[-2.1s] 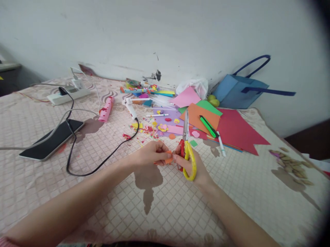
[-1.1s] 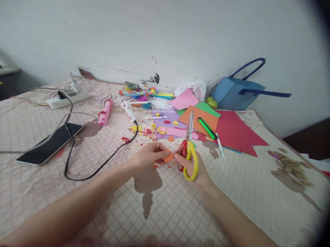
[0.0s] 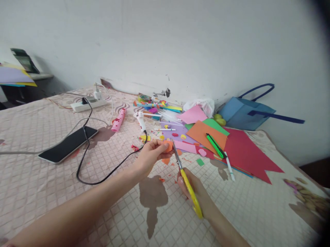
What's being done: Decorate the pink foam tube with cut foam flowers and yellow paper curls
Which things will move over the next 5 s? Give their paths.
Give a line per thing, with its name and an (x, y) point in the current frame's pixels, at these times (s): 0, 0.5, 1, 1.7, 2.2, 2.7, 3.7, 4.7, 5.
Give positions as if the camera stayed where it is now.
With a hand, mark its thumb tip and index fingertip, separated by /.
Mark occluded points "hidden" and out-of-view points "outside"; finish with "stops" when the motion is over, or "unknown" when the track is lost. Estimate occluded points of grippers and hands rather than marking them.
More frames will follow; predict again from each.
scissors with yellow and red handles: (183, 172) (182, 172) (182, 172) (183, 172) (182, 172) (182, 172) (195, 164) (187, 170) (184, 171)
small orange foam cutout: (169, 146) (169, 146) (169, 146) (169, 146) (168, 146) (167, 145) (177, 177) (173, 152) (171, 146)
left hand: (171, 143)/(167, 148) (171, 143)/(168, 149) (171, 143)/(167, 149) (171, 143)/(167, 148) (169, 143)/(167, 147) (168, 142)/(166, 147) (183, 176)/(177, 176) (175, 149)/(171, 151) (172, 145)/(170, 148)
right hand: (176, 178)/(181, 184) (177, 178)/(181, 184) (175, 178)/(181, 183) (175, 178)/(182, 183) (175, 180)/(182, 184) (175, 179)/(181, 184) (182, 174)/(186, 172) (183, 173)/(183, 181) (177, 179)/(181, 184)

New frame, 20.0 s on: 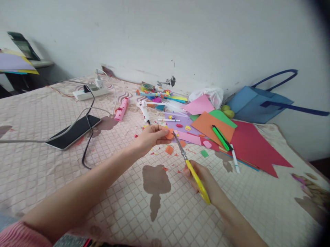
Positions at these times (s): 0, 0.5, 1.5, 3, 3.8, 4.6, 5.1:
scissors with yellow and red handles: (187, 162) (187, 162) (188, 162) (188, 162) (188, 162) (206, 152) (204, 154)
small orange foam cutout: (170, 134) (171, 135) (171, 136) (170, 135) (168, 134) (177, 151) (181, 157)
left hand: (169, 131)/(168, 133) (171, 132)/(169, 135) (171, 134)/(170, 136) (171, 134)/(170, 135) (169, 133)/(169, 134) (179, 147)/(177, 151) (182, 154)/(181, 154)
right hand: (183, 170)/(188, 175) (183, 169)/(188, 174) (183, 169)/(189, 174) (183, 170)/(187, 174) (183, 168)/(187, 174) (204, 156)/(210, 154) (203, 158)/(209, 152)

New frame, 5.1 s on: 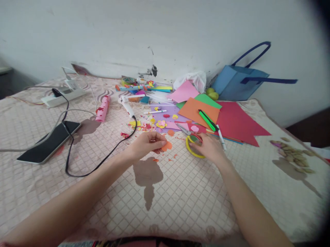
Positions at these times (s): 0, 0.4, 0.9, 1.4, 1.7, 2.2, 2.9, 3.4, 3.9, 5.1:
small orange foam cutout: (166, 146) (167, 146) (173, 149) (173, 148) (172, 148) (172, 149) (171, 148) (170, 146) (170, 145) (169, 143)
left hand: (167, 144)/(166, 144) (167, 144)/(166, 144) (173, 150)/(170, 146) (171, 148)/(170, 145) (170, 147)/(169, 144) (172, 149)/(169, 147) (168, 142)/(167, 144) (170, 146)/(166, 142) (169, 139)/(167, 144) (169, 144)/(168, 148)
right hand: (191, 143)/(196, 137) (190, 138)/(192, 136) (175, 146)/(176, 152) (176, 147)/(178, 152) (177, 145)/(178, 148) (178, 144)/(175, 151) (174, 148)/(175, 151) (180, 139)/(174, 149) (173, 146)/(175, 149) (175, 146)/(174, 139)

